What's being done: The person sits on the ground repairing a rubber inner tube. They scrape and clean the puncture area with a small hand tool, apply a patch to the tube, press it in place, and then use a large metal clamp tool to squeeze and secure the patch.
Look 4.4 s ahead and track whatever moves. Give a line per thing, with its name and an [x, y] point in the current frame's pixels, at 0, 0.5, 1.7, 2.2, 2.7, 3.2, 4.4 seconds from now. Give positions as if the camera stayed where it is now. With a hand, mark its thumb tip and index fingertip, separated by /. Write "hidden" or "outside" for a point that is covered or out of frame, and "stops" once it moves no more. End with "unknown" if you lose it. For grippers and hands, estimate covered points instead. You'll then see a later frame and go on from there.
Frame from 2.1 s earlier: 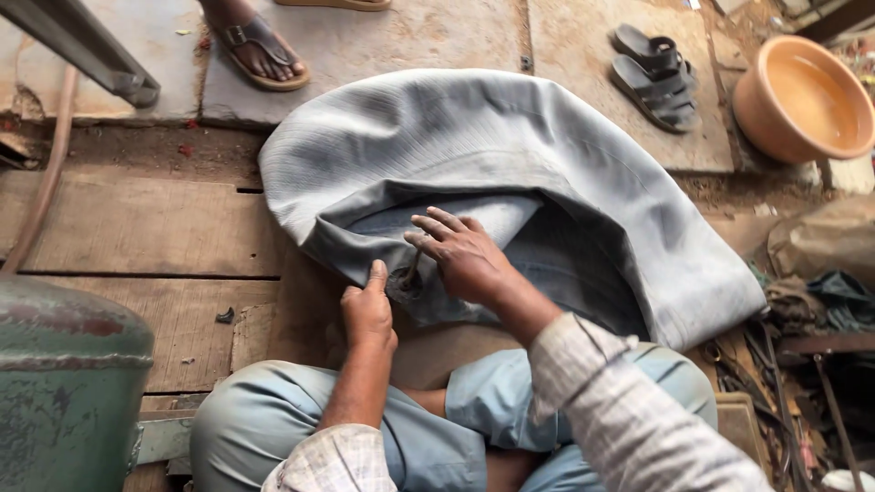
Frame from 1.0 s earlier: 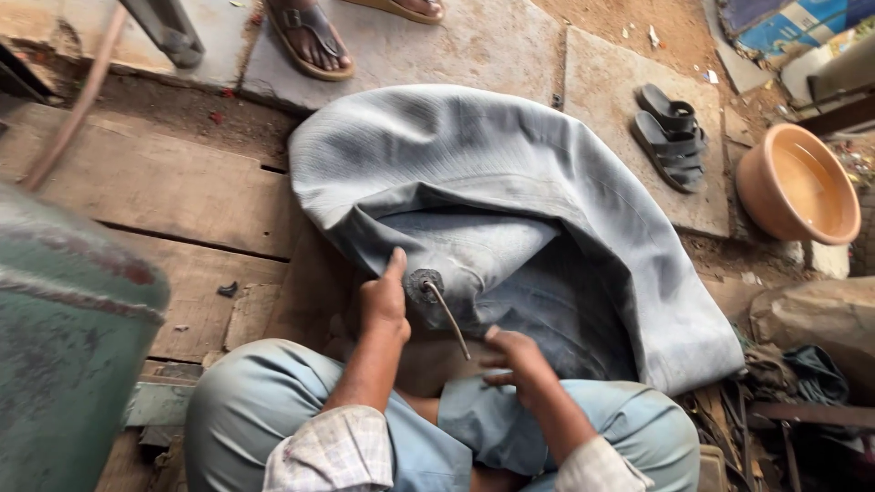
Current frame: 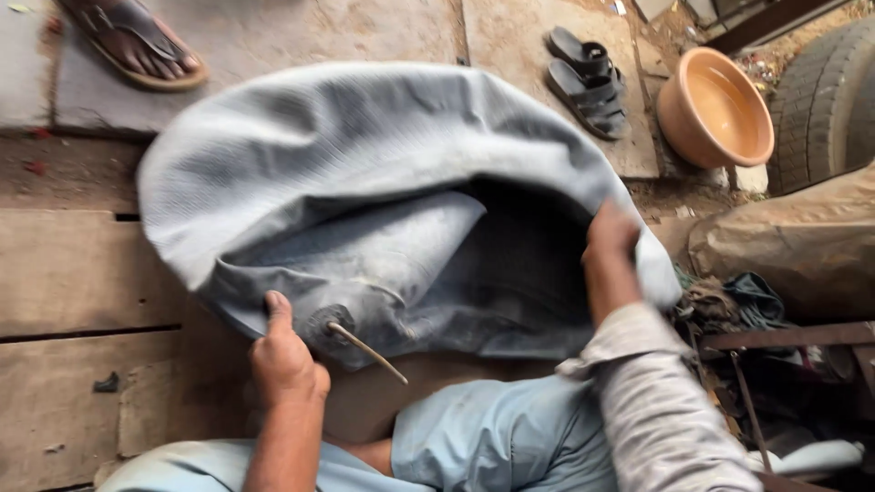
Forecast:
grey rubber inner tube: [403, 205] [409, 190] [386, 200] [386, 179] [405, 130] [416, 113] [438, 174]
wooden block: hidden hidden hidden hidden hidden [391, 321] [376, 394]
left hand: [268, 289]/[296, 298] [330, 299]/[361, 306] [324, 304]/[344, 301] [338, 211]/[359, 214] [373, 42]/[384, 42] [398, 31]/[412, 50] [312, 279]/[322, 264]
right hand: [611, 198]/[608, 216] [568, 116]/[562, 118] unknown

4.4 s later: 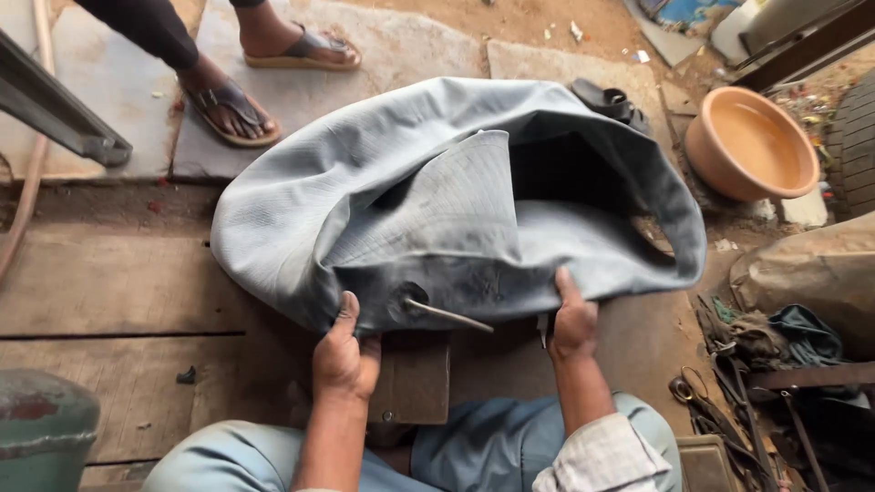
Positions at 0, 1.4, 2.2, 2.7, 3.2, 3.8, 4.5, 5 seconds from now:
grey rubber inner tube: [458, 205] [419, 201] [423, 223] [420, 221] [404, 219] [398, 222] stops
left hand: [352, 293]/[361, 282] [374, 320]/[350, 287] [415, 353]/[406, 303] [413, 345]/[416, 311] [412, 346]/[415, 307] [413, 349]/[419, 312] [420, 348]/[421, 312] [423, 350]/[423, 314]
right hand: [559, 272]/[553, 264] [372, 243]/[383, 234] [411, 349]/[440, 344] [427, 328]/[432, 346] [415, 326]/[440, 332] [433, 349]/[430, 366] [428, 356]/[429, 375] [436, 350]/[445, 350]

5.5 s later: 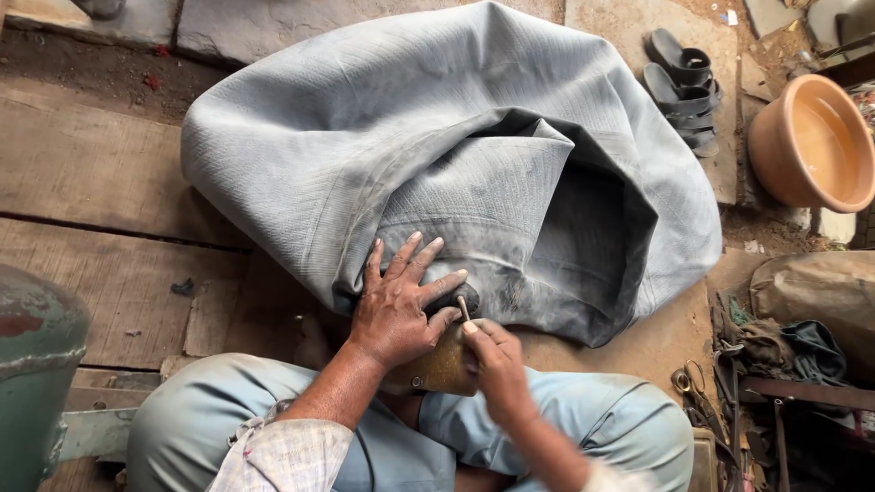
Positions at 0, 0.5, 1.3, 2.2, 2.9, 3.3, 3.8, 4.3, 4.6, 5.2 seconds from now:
grey rubber inner tube: [455, 169] [467, 176] [479, 165] [503, 165] [473, 167] [471, 164] [486, 168] [487, 169] [495, 158] [475, 152]
left hand: [455, 314]/[463, 278] [447, 313]/[454, 266] [327, 190]/[303, 220] [435, 284]/[426, 270] [419, 292]/[398, 280] [415, 295]/[392, 306] [423, 290]/[397, 296] [371, 306]/[379, 304] [394, 266]/[403, 258] [391, 260]/[388, 261]
right hand: [469, 325]/[462, 340] [507, 318]/[504, 313] [530, 310]/[507, 313] [513, 291]/[506, 310] [435, 289]/[450, 293] [435, 295]/[447, 304] [460, 287]/[457, 293] [475, 235]/[486, 209] [456, 168]/[486, 132] [483, 127]/[496, 143]

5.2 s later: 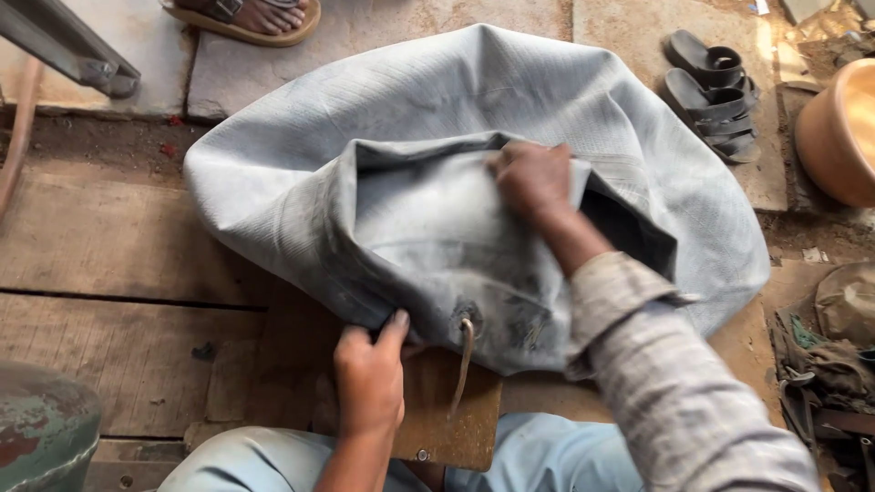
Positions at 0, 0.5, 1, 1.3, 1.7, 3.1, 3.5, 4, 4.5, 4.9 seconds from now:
grey rubber inner tube: [476, 191] [483, 200] [466, 214] [467, 205] [446, 196] [504, 217] [500, 221] [493, 220] [483, 221] [483, 222]
left hand: [399, 315]/[397, 314] [391, 337]/[375, 360] [430, 357]/[442, 356] [430, 345]/[432, 368] [426, 347]/[428, 380] [443, 334]/[445, 318] [444, 341]/[440, 324] [441, 341]/[423, 316] [434, 332]/[419, 306] [434, 337]/[416, 310]
right hand: [485, 161]/[501, 175] [483, 169]/[495, 176] [467, 197]/[498, 170] [469, 184]/[495, 195] [459, 180]/[479, 185] [466, 372]/[473, 385] [420, 381]/[416, 414] [455, 327]/[468, 321] [453, 326]/[465, 320] [452, 329]/[464, 329]

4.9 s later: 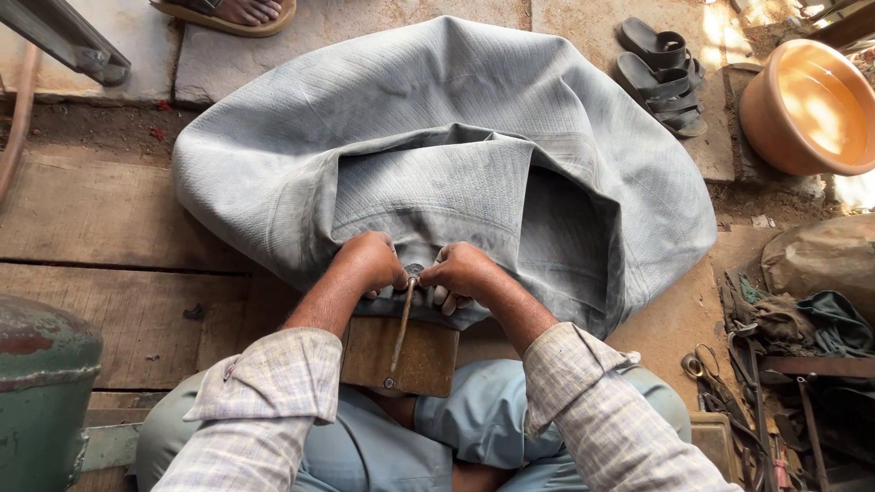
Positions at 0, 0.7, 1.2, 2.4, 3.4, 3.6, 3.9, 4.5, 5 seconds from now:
grey rubber inner tube: [444, 172] [525, 183] [518, 185] [450, 187] [377, 146] [367, 138] [379, 150] [409, 164] [418, 159]
loop-handled metal tool: hidden [823, 461] [751, 430] [695, 199] [421, 111] [386, 96] [339, 76] [408, 108] [461, 118]
left hand: [407, 285]/[392, 264] [386, 271]/[387, 266] [375, 285]/[368, 276] [411, 297]/[397, 276] [402, 287]/[398, 273] [401, 251]/[402, 253] [392, 257]/[400, 261] [397, 288]/[399, 282] [401, 291]/[402, 281]
right hand: [423, 278]/[435, 281] [675, 330]/[671, 323] [739, 409]/[748, 409] [789, 167]/[706, 182] [522, 112]/[479, 151] [486, 108]/[450, 149] [447, 95]/[420, 143] [510, 136]/[446, 173] [501, 166]/[469, 198]

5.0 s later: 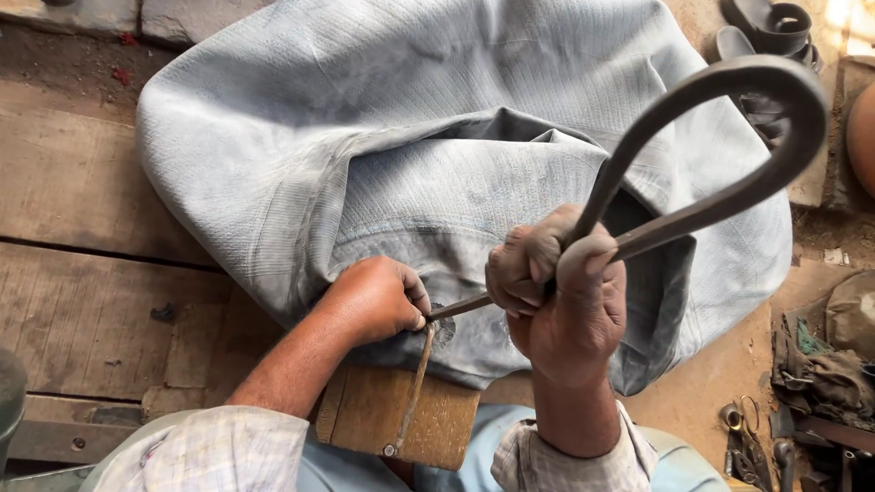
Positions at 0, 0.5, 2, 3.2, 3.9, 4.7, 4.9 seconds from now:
grey rubber inner tube: [462, 178] [455, 180] [472, 191] [458, 181] [471, 199] stops
loop-handled metal tool: [615, 249] [652, 247] [657, 310] [673, 325] [691, 430] [667, 482] [653, 464]
right hand: [612, 254]/[545, 280] [660, 247]/[581, 275] [652, 300]/[601, 249] [773, 248]/[676, 281] [842, 411]/[713, 349] outside/[686, 454] outside/[662, 459]

